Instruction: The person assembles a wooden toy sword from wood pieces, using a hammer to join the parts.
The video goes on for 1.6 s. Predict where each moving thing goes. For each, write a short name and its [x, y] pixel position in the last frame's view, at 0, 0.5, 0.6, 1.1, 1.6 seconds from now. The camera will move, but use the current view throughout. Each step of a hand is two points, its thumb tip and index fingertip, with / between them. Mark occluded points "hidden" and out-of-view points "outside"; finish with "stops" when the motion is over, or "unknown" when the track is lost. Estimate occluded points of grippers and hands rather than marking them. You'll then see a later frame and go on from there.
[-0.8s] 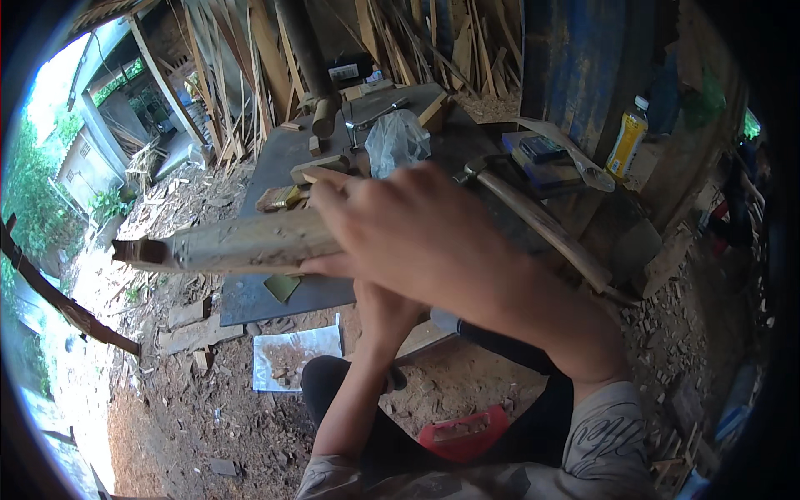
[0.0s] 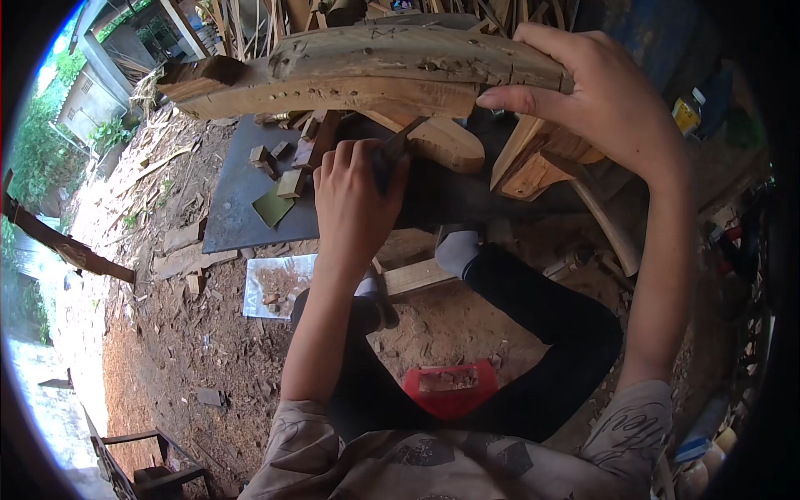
long carved wooden piece marked M: [369, 72] [360, 111] [364, 107] [366, 99] [357, 121]
wooden piece with rounded end: [435, 137] [439, 153] [440, 156] [446, 176] [455, 185]
left hand: [402, 164]/[381, 146] [404, 181]/[396, 175] [404, 176]/[395, 172] [385, 161]/[383, 158] [393, 162]/[383, 145]
right hand: [490, 109]/[526, 65] [516, 163]/[554, 106] [517, 161]/[554, 104] [516, 155]/[552, 100] [506, 174]/[547, 115]

